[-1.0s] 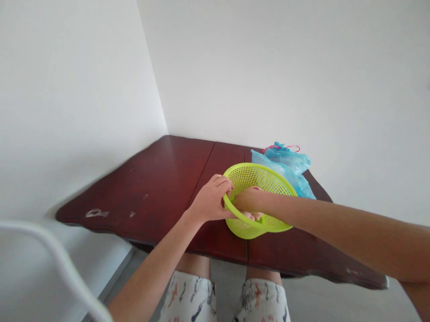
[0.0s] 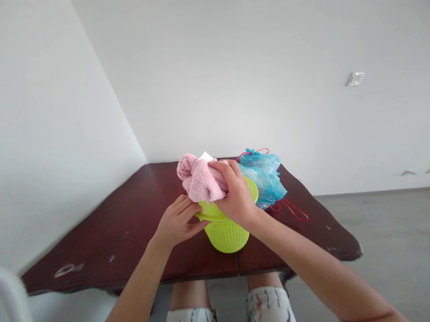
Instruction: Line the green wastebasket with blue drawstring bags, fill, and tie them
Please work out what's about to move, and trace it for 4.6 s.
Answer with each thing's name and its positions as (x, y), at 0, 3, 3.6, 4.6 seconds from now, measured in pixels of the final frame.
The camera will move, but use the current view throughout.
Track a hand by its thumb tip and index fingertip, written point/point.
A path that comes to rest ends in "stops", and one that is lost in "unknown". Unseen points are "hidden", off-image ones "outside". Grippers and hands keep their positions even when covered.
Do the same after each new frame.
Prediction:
pink towel: (202, 178) (143, 218) stops
blue drawstring bag: (267, 188) (266, 203) (282, 216) (274, 226)
left hand: (208, 215)/(202, 213) (188, 276)/(190, 272) (253, 239)/(251, 223) (228, 237)/(228, 238)
right hand: (212, 191)/(207, 165) (284, 208)/(284, 210) (264, 240)/(263, 225) (279, 250)/(270, 235)

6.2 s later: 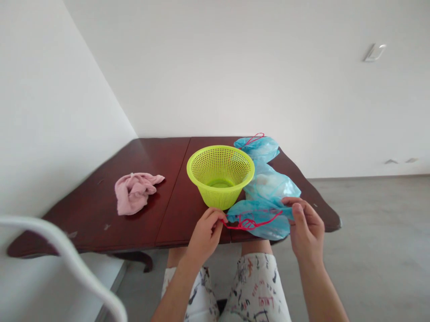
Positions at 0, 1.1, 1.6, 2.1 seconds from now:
left hand: (221, 221)/(227, 225) (236, 241)/(232, 224) (244, 228)/(242, 242) (226, 215)/(230, 221)
right hand: (293, 204)/(288, 210) (266, 208)/(261, 210) (265, 238)/(272, 224) (267, 242)/(268, 242)

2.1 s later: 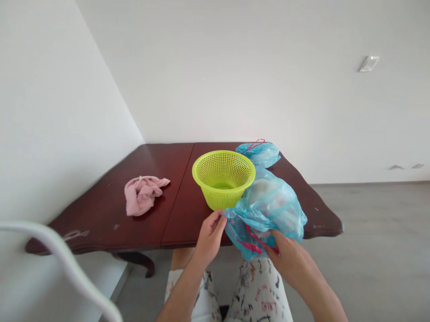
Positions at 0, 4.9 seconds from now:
left hand: (229, 214)/(232, 221) (234, 234)/(228, 219)
right hand: (268, 243)/(269, 243) (306, 224)/(276, 201)

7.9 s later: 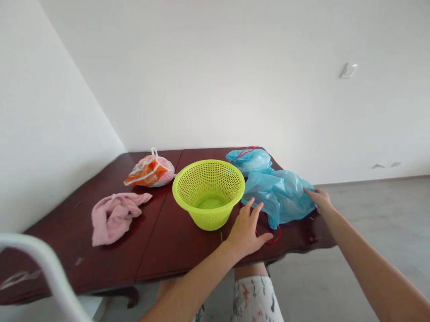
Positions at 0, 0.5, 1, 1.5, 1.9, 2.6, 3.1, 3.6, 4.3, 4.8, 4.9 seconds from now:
blue drawstring bag: (279, 195) (271, 207) (259, 202) (243, 190) (255, 209) stops
blue drawstring bag: (250, 161) (250, 161) (250, 161) (242, 154) (254, 140) (337, 315) outside (218, 304) (224, 300) (215, 303) (215, 306)
left hand: (273, 239)/(264, 205) (285, 249)/(283, 246) (275, 249)/(270, 225) (262, 233)/(265, 225) (260, 231)/(261, 225) (280, 282)/(261, 229) (215, 281)/(212, 267) (199, 255)/(211, 250) (201, 242)/(205, 251) (161, 250)/(171, 270) (162, 260)/(177, 279)
right hand: (301, 184)/(306, 189) (290, 178)/(292, 179) (254, 163)/(257, 163) (236, 163)/(238, 159) (279, 119)/(276, 118) (294, 246)/(280, 229) (247, 293)/(251, 286) (255, 236)/(251, 248) (236, 250)/(239, 262) (250, 243)/(247, 247) (251, 247)/(248, 248)

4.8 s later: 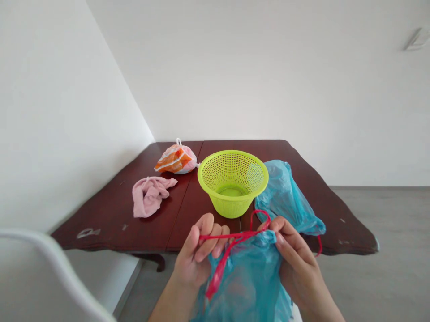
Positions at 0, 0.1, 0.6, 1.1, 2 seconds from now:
blue drawstring bag: (245, 280) (244, 282) (245, 284) (249, 294) (250, 281)
left hand: (194, 226)/(200, 245) (195, 234)/(205, 253) (174, 211)/(178, 238) (246, 255)/(245, 246) (210, 231)/(226, 243)
right hand: (276, 233)/(272, 237) (277, 237)/(272, 238) (254, 244)/(254, 246) (255, 251)/(247, 231) (274, 229)/(272, 232)

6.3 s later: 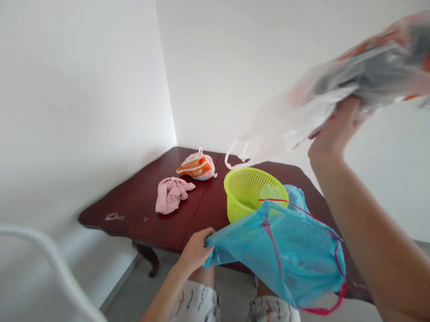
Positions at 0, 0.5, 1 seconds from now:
blue drawstring bag: (286, 250) (252, 250) (246, 248)
white and orange plastic bag with gray contents: (356, 80) (220, 148) (215, 161)
right hand: (340, 90)/(328, 73) (215, 141)/(219, 142) (215, 151)/(216, 146)

